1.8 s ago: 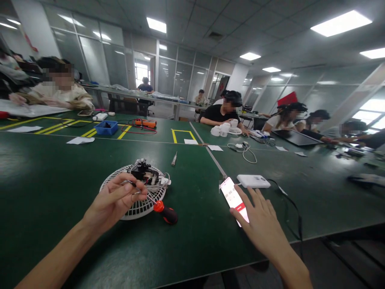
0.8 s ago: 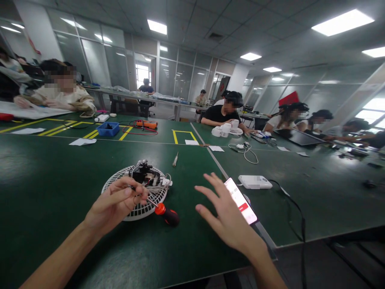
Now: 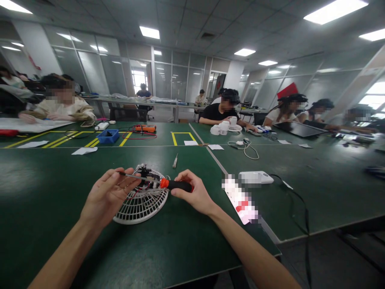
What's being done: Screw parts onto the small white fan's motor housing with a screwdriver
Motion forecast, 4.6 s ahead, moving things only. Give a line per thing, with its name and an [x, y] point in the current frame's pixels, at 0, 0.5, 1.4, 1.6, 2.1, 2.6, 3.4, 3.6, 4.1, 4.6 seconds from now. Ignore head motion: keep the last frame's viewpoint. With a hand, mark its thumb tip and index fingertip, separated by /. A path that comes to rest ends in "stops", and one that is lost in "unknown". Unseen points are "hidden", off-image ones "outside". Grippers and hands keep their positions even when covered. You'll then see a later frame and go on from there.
red and black screwdriver: [164, 184] [178, 180] [188, 176] [188, 177] [184, 181] [189, 179] [188, 181] [188, 181] [187, 181] [188, 176]
small black screw: [121, 173] [146, 166] [158, 164] [157, 167] [160, 170] [162, 172] hidden hidden hidden hidden
left hand: [121, 173]/[122, 171] [147, 161]/[144, 163] [137, 162]/[142, 157] [149, 170]/[150, 163] [152, 171]/[152, 171] [149, 172]/[138, 158] [153, 176]/[145, 161] [153, 177]/[145, 161] stops
right hand: [169, 194]/[177, 183] [184, 183]/[183, 182] [195, 174]/[195, 178] [194, 175]/[195, 178] [189, 179]/[191, 181] [195, 170]/[200, 183] [193, 172]/[199, 184] [193, 172]/[198, 184] [193, 174]/[196, 182] [202, 169]/[208, 170]

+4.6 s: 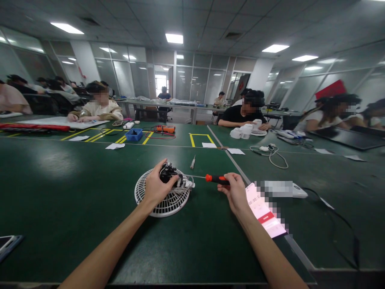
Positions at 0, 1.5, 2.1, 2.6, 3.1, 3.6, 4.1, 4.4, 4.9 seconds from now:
right hand: [223, 173]/[229, 175] [221, 175]/[225, 177] [223, 178]/[227, 177] [226, 175]/[229, 175] [227, 177]/[230, 175] [228, 179]/[230, 175] [224, 180]/[230, 174] [221, 175]/[229, 173] [225, 174]/[226, 175]

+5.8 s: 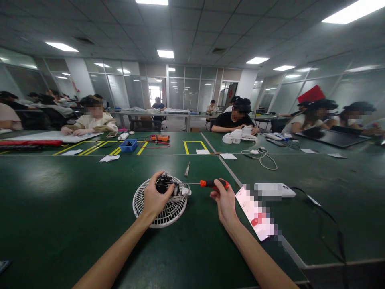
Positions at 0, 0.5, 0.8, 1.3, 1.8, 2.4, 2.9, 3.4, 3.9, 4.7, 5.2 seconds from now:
right hand: [214, 180]/[218, 180] [215, 175]/[216, 187] [214, 175]/[219, 190] [211, 179]/[216, 184] [212, 178]/[213, 184] [209, 181]/[213, 183] [210, 180]/[214, 180] [208, 181]/[213, 182] [207, 182]/[212, 182] [208, 180]/[212, 183] [209, 178]/[213, 184]

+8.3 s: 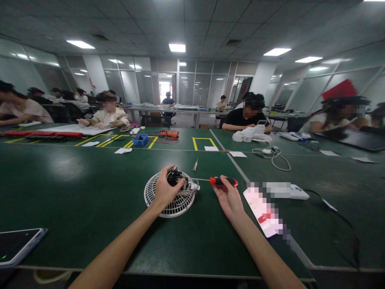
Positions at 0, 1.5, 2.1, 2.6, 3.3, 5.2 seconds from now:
white fan grille with motor: [171, 192] [170, 192] [170, 192] [170, 193] [163, 193] hidden
red and black screwdriver: [212, 181] [212, 181] [211, 180] [211, 181] [223, 199] [226, 204]
left hand: [182, 178]/[175, 167] [181, 179]/[174, 167] [182, 178]/[174, 166] [182, 178]/[175, 167] [172, 179]/[165, 164] unknown
right hand: [218, 174]/[225, 178] [223, 176]/[227, 176] [222, 182]/[227, 176] [222, 175]/[227, 179] [216, 176]/[218, 172] [213, 189]/[217, 184]

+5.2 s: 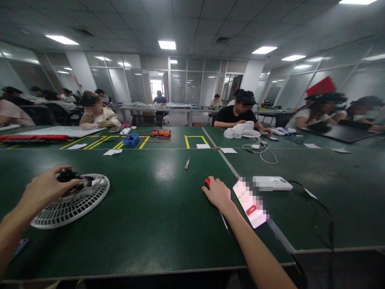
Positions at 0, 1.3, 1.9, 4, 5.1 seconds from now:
right hand: [204, 186]/[208, 180] [204, 187]/[207, 176] [195, 173]/[195, 165] unknown

